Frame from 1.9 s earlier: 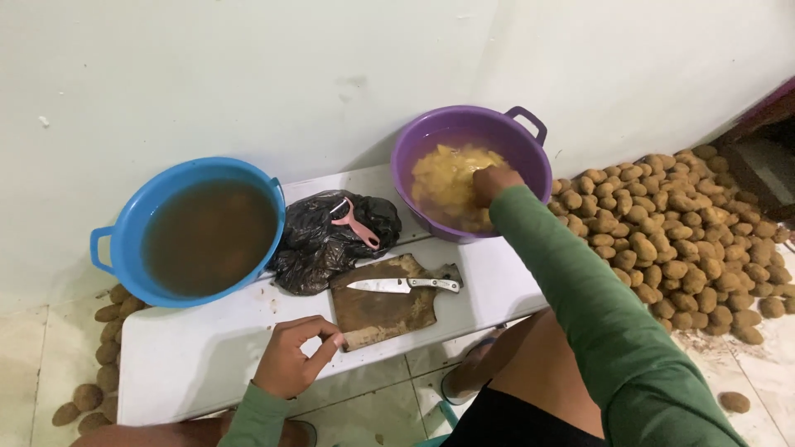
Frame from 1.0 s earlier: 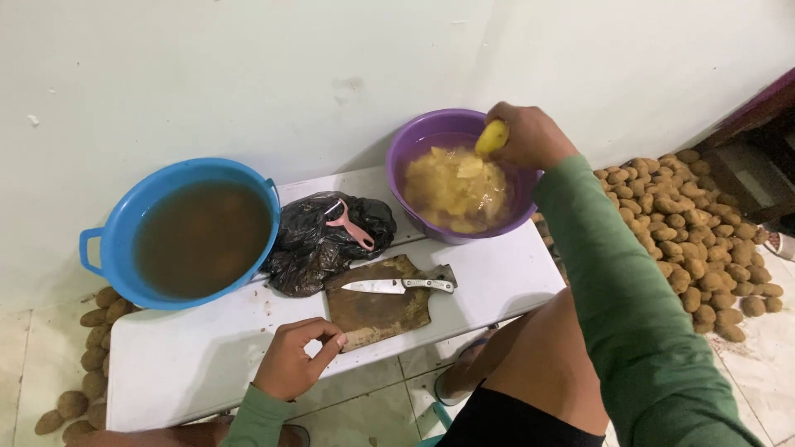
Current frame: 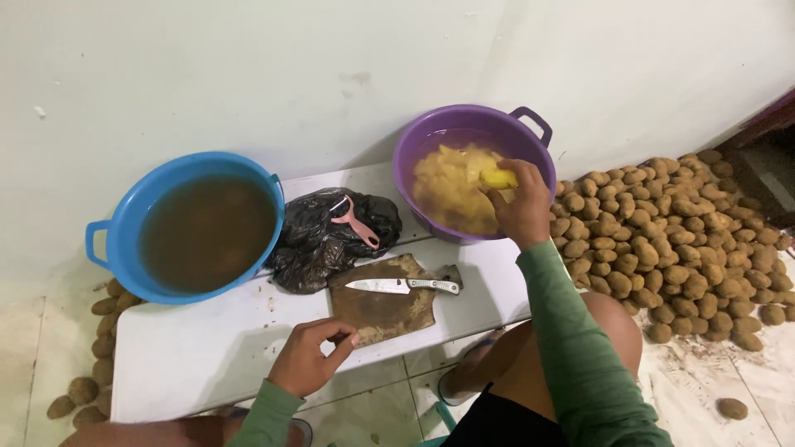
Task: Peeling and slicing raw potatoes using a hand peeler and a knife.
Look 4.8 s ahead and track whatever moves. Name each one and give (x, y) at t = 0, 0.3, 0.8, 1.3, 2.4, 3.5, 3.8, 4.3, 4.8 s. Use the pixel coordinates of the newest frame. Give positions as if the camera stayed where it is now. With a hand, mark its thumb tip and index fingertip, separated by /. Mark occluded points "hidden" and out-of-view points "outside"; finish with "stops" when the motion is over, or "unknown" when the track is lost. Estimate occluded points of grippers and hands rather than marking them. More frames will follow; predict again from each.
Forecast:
kitchen knife: (402, 286) (402, 286) (402, 286) (402, 286) (394, 287) (375, 310) stops
peeled yellow potato: (499, 179) (495, 181) (491, 182) (473, 191) (366, 306) (367, 298) stops
left hand: (355, 339)/(360, 339) (355, 340)/(361, 338) (356, 341)/(361, 338) (356, 340)/(361, 336) (369, 323)/(357, 292) (361, 314)/(350, 292) stops
right hand: (485, 191)/(496, 168) (485, 197)/(489, 174) (478, 196)/(488, 174) (468, 205)/(478, 181) (425, 294)/(419, 277) (391, 351)/(392, 316) (390, 352)/(392, 319) (390, 352)/(391, 318) (388, 349)/(394, 325)

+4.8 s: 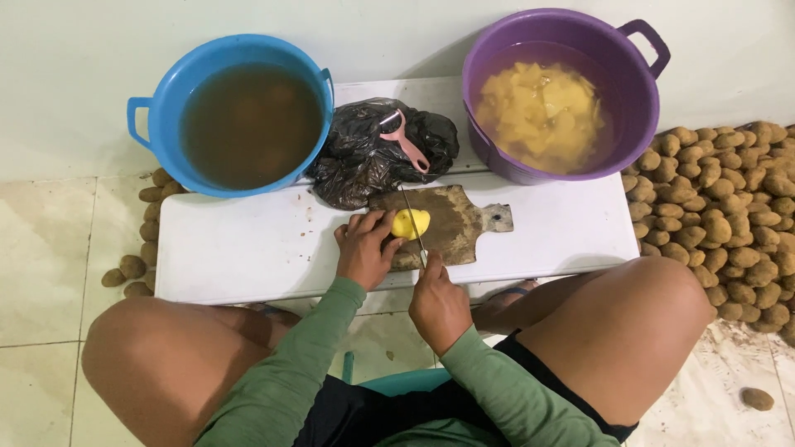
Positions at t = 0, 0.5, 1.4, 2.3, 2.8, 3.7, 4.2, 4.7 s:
kitchen knife: (416, 233) (414, 232) (411, 233) (444, 301) (434, 268) (435, 249) (426, 230) (417, 227)
right hand: (424, 277)/(433, 255) (416, 269)/(428, 270) (412, 260)/(424, 262) (447, 337)/(459, 343) (438, 303)/(445, 302) (442, 280)/(442, 270) (436, 258)/(432, 256) (425, 261)/(429, 249)

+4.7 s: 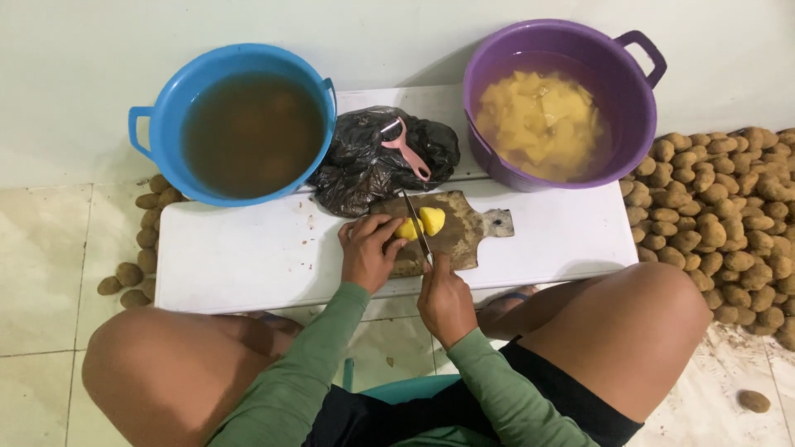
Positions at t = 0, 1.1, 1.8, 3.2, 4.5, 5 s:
kitchen knife: (419, 233) (417, 241) (420, 257) (448, 203) (427, 230) (424, 234)
left hand: (404, 238)/(400, 220) (401, 237)/(407, 203) (404, 237)/(413, 220) (410, 241)/(406, 220) (405, 253)/(400, 230) (405, 237)/(400, 222)
right hand: (428, 268)/(431, 256) (418, 268)/(426, 263) (425, 290)/(434, 285) (416, 232)/(443, 221) (427, 248)/(429, 234) (430, 264)/(432, 250)

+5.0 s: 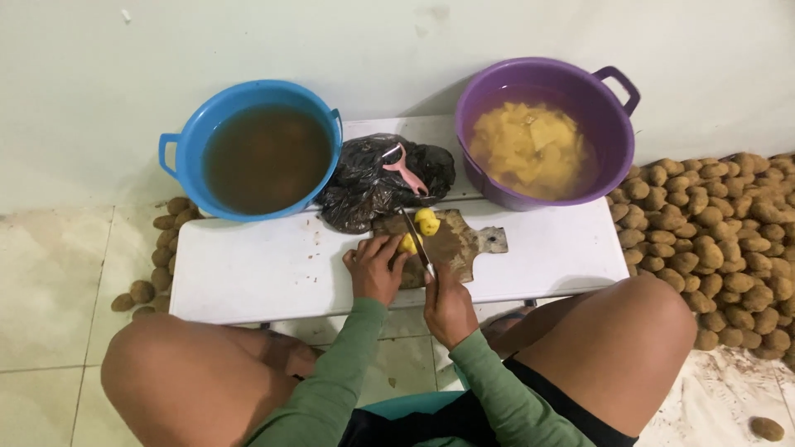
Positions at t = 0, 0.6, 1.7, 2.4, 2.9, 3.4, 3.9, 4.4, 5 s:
kitchen knife: (420, 248) (417, 248) (417, 248) (418, 250) (417, 254) (419, 255) (422, 266) (443, 310) (488, 274)
left hand: (404, 253)/(399, 239) (403, 256)/(400, 242) (402, 256)/(401, 242) (401, 254)/(408, 219) (408, 253)/(409, 221) (409, 252)/(408, 224) (410, 253)/(413, 226) (408, 257)/(407, 227) (417, 258)/(412, 233)
right hand: (426, 277)/(427, 264) (426, 282)/(431, 263) (426, 283)/(434, 263) (422, 280)/(433, 261) (421, 281)/(432, 260) (418, 280)/(430, 260) (427, 298)/(434, 274) (453, 348)/(457, 321) (497, 301)/(501, 288)

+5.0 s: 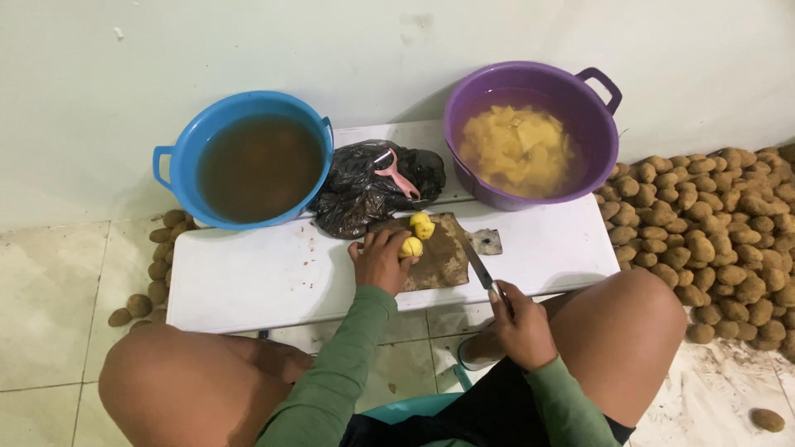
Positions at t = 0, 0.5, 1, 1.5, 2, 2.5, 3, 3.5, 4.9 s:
kitchen knife: (482, 273) (461, 274) (456, 276) (458, 276) (451, 273) (433, 257) (435, 256) (441, 249) (447, 266)
peeled yellow potato: (410, 247) (402, 243) (402, 244) (410, 248) (405, 252) (409, 251) (409, 254) (409, 254) (426, 251)
left hand: (413, 260)/(407, 236) (398, 244)/(379, 227) (379, 249)/(382, 232) (415, 254)/(408, 243) (409, 261)/(402, 250) (407, 259)/(406, 248) (393, 257)/(388, 235) (412, 269)/(408, 251) (425, 260)/(422, 251)
right hand: (492, 299)/(496, 286) (471, 300)/(475, 287) (467, 301)/(468, 289) (471, 301)/(469, 290) (465, 305)/(463, 291) (441, 284)/(443, 264) (444, 275)/(444, 259) (446, 267)/(446, 252) (454, 292)/(457, 278)

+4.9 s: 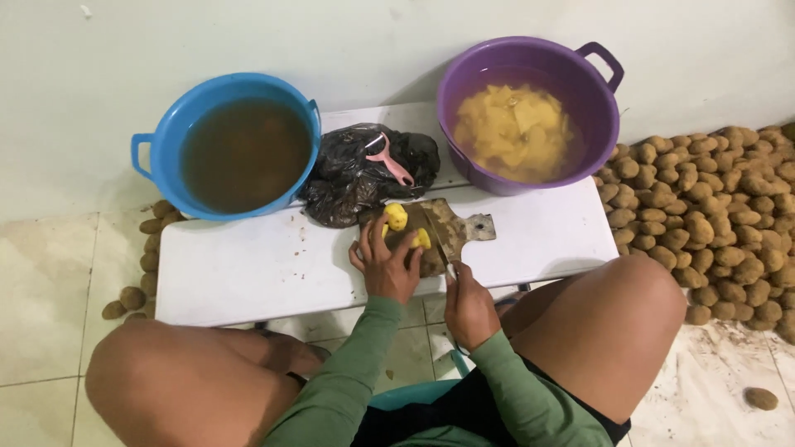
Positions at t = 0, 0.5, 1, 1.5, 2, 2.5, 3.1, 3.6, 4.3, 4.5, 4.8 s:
kitchen knife: (442, 253) (433, 243) (430, 242) (427, 244) (434, 243) (429, 243) stops
right hand: (449, 279)/(452, 265) (442, 275)/(443, 259) (437, 275)/(439, 260) (432, 271)/(436, 258) (440, 276)/(444, 262) (437, 277)/(439, 261) (432, 279)/(439, 263) (429, 273)/(435, 258) (440, 281)/(443, 270) stops

